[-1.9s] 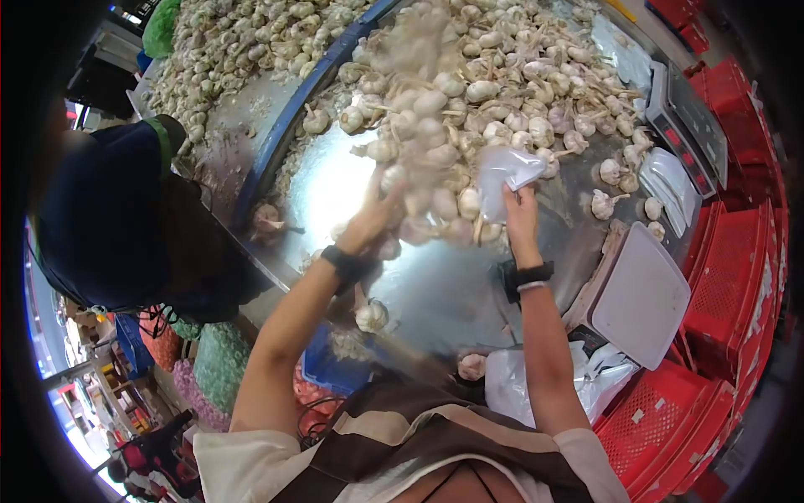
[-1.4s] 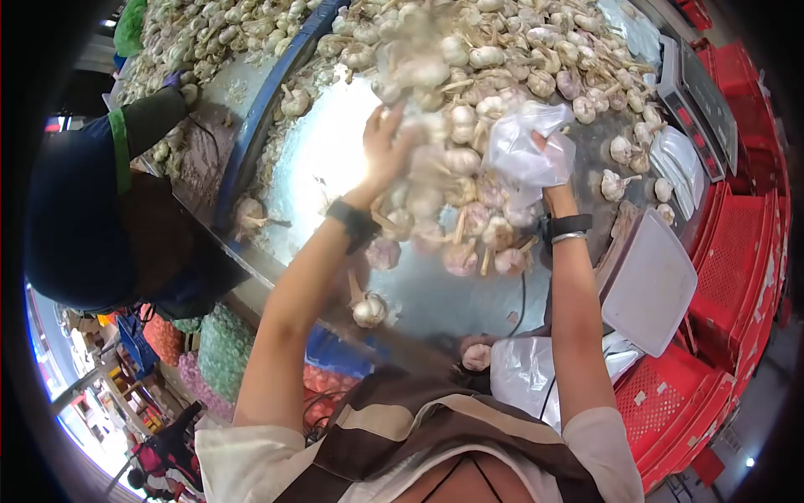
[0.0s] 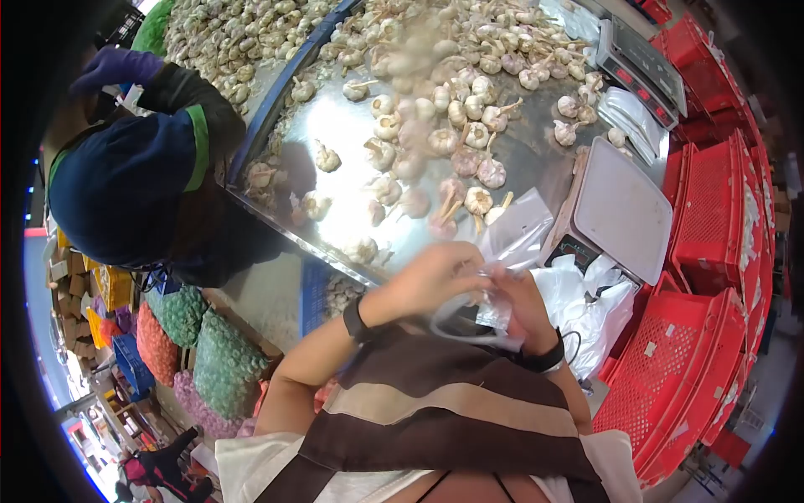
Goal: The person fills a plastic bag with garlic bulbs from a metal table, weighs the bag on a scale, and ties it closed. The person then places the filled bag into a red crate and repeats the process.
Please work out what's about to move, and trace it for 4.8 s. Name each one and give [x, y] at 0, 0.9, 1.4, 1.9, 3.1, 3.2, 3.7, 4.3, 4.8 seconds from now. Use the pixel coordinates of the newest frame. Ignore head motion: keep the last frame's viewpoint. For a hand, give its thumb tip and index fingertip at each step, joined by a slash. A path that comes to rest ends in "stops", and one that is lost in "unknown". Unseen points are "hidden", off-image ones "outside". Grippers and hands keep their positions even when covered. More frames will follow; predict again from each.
clear plastic bag: [505, 258] [546, 265] [498, 275] [478, 268] [499, 244] [495, 244] [496, 275] [517, 236] [512, 266]
left hand: [480, 287]/[476, 271] [413, 201]/[410, 162] [454, 291]/[444, 281] [444, 249]/[433, 246] [490, 261]/[466, 250] [487, 258]/[466, 249] [467, 245]/[463, 235] [511, 259]/[496, 261] [502, 282]/[493, 282]
right hand: [492, 274]/[481, 271] [554, 287]/[551, 258] [492, 287]/[487, 273] [513, 294]/[502, 282] [510, 268]/[504, 258] [502, 264]/[497, 254] [532, 239]/[515, 241] [499, 289]/[495, 275] [525, 269]/[514, 272]

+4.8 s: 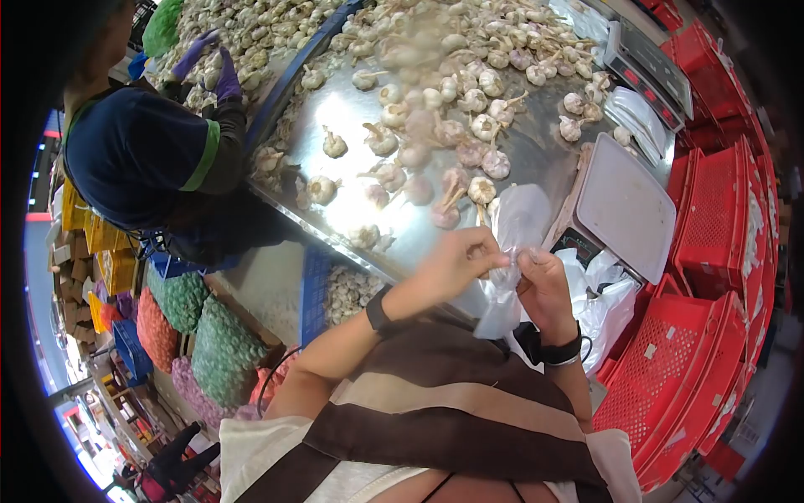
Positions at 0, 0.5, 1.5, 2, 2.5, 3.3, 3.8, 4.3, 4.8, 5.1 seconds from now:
clear plastic bag: [513, 251] [477, 255] [473, 287] [462, 244] [475, 136] [543, 101] [656, 221] [662, 240] [641, 224] [637, 223]
left hand: [502, 267]/[493, 266] [435, 227]/[429, 228] [390, 275]/[415, 249] [410, 220]/[421, 216] [439, 94]/[442, 100] [487, 60]/[496, 64] [649, 168]/[649, 161] [657, 240]/[670, 231] [340, 299]/[340, 274] [462, 298]/[484, 273]
right hand: [525, 254]/[514, 257] [539, 247]/[520, 241] [551, 250]/[534, 247] [517, 224]/[506, 216] [538, 120]/[522, 117] [621, 112]/[608, 94] [697, 250]/[691, 238] [691, 263]/[685, 245] [690, 267]/[684, 251] [684, 259]/[679, 248]

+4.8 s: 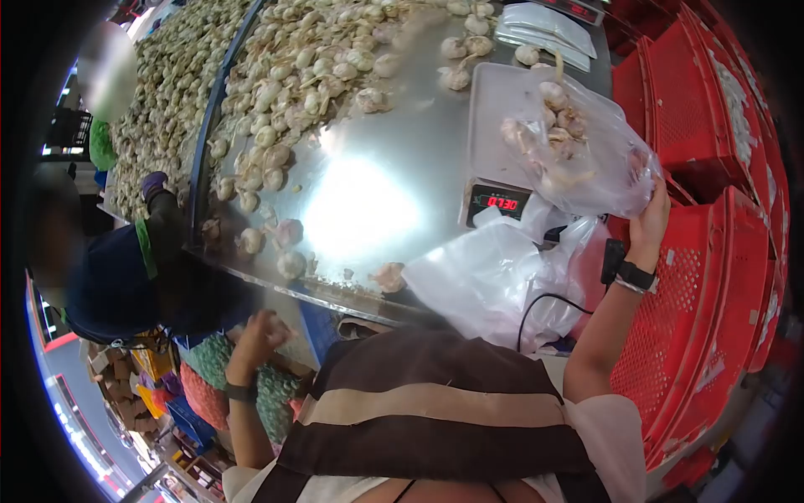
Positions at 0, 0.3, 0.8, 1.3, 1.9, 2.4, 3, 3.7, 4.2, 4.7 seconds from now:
clear plastic bag: [572, 145] [569, 145] [567, 143] [563, 148] [596, 146] [571, 139] [580, 136] [578, 137] [649, 164] [603, 172]
garlic bulb: hidden hidden [264, 176] [274, 144] hidden hidden hidden hidden hidden hidden
garlic bulb: hidden hidden hidden hidden hidden [283, 241] [476, 111] hidden hidden hidden
left hand: [278, 330]/[272, 309] [383, 298]/[394, 268] [272, 178]/[264, 170] [284, 154]/[278, 136] [583, 139]/[587, 128] [308, 265]/[304, 234] [475, 148]/[486, 124] [539, 118]/[517, 95] [534, 77]/[534, 83] [607, 103]/[584, 112]
right hand: [656, 175]/[643, 157] [644, 167]/[635, 155] [641, 172]/[637, 165] [645, 173]/[643, 165] [687, 181]/[680, 170] [666, 181]/[659, 174] [641, 172]/[664, 166] [621, 153]/[650, 149] [735, 148]/[735, 145] [641, 101]/[641, 91]

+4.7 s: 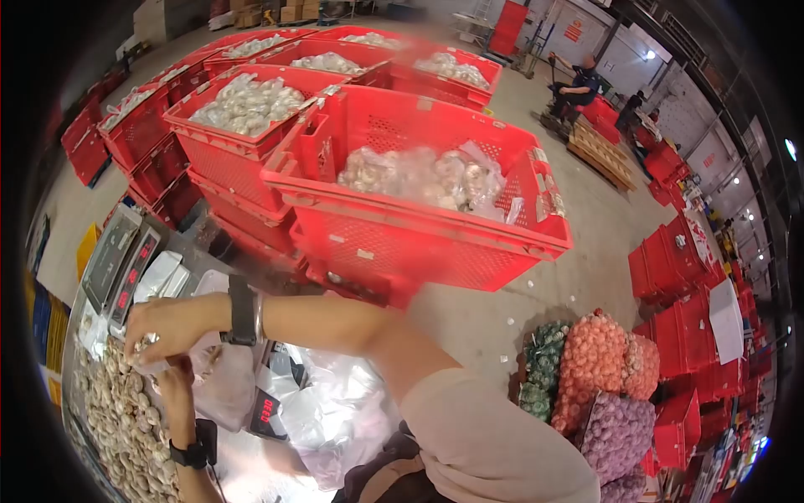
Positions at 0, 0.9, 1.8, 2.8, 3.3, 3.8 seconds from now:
clear plastic bag: [211, 371] [216, 371] [219, 366] [217, 354] [315, 269] hidden
left hand: [170, 348]/[180, 362] [197, 394]/[195, 390] [239, 426]/[242, 429] [209, 392]/[206, 390] [292, 294]/[259, 278] unknown
right hand: [151, 359]/[147, 351] [201, 321]/[200, 324] [203, 274]/[205, 278] [198, 328]/[208, 328] [271, 274]/[267, 261] unknown

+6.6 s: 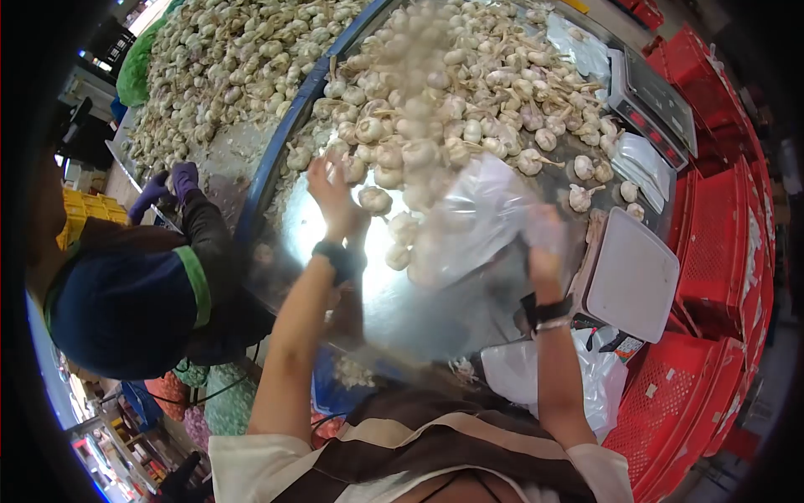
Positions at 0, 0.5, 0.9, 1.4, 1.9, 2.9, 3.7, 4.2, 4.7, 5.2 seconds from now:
clear plastic bag: [477, 220] [501, 210] [507, 243] [560, 238] [567, 336] [540, 349] [554, 389] [471, 365] [452, 376] [459, 340]
left hand: [357, 166]/[337, 151] [406, 160]/[390, 137] [350, 308]/[342, 251] [431, 376]/[449, 353] [508, 337]/[505, 334] [493, 249]/[501, 226] [342, 409]/[350, 387] [363, 336]/[356, 340] [410, 370]/[435, 372] [405, 338]/[415, 330]
right hand: [515, 226]/[511, 220] [516, 177]/[507, 181] [546, 267]/[542, 259] [612, 280]/[613, 269] [582, 368]/[586, 355] [592, 373]/[575, 363] [559, 387]/[554, 376] [567, 358]/[570, 366] [515, 334]/[518, 321] [525, 315]/[512, 305]

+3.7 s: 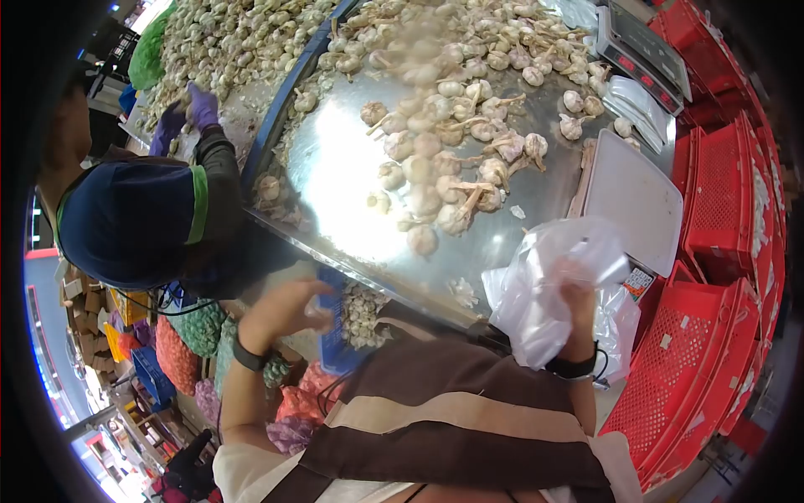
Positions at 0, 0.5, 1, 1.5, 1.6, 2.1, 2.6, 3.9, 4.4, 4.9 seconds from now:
clear plastic bag: [553, 283] [459, 251] [438, 258] [456, 256] [453, 235] [460, 109] [558, 141] [662, 239] [685, 245] [706, 259]
left hand: [330, 312]/[339, 286] [354, 231]/[346, 233] [388, 228]/[414, 233] [400, 251]/[410, 244] [398, 207]/[406, 205] [429, 96]/[430, 84] [511, 62]/[525, 56] [658, 245]/[674, 219] [656, 179]/[650, 174] [724, 247]/[723, 238]
right hand: [557, 278]/[551, 269] [562, 248]/[567, 256] [506, 228]/[508, 213] [523, 233]/[510, 225] [521, 195]/[507, 188] [500, 100]/[496, 95] [647, 153]/[639, 136] [673, 246]/[700, 240] [746, 253]/[745, 245] [724, 238]/[723, 227]

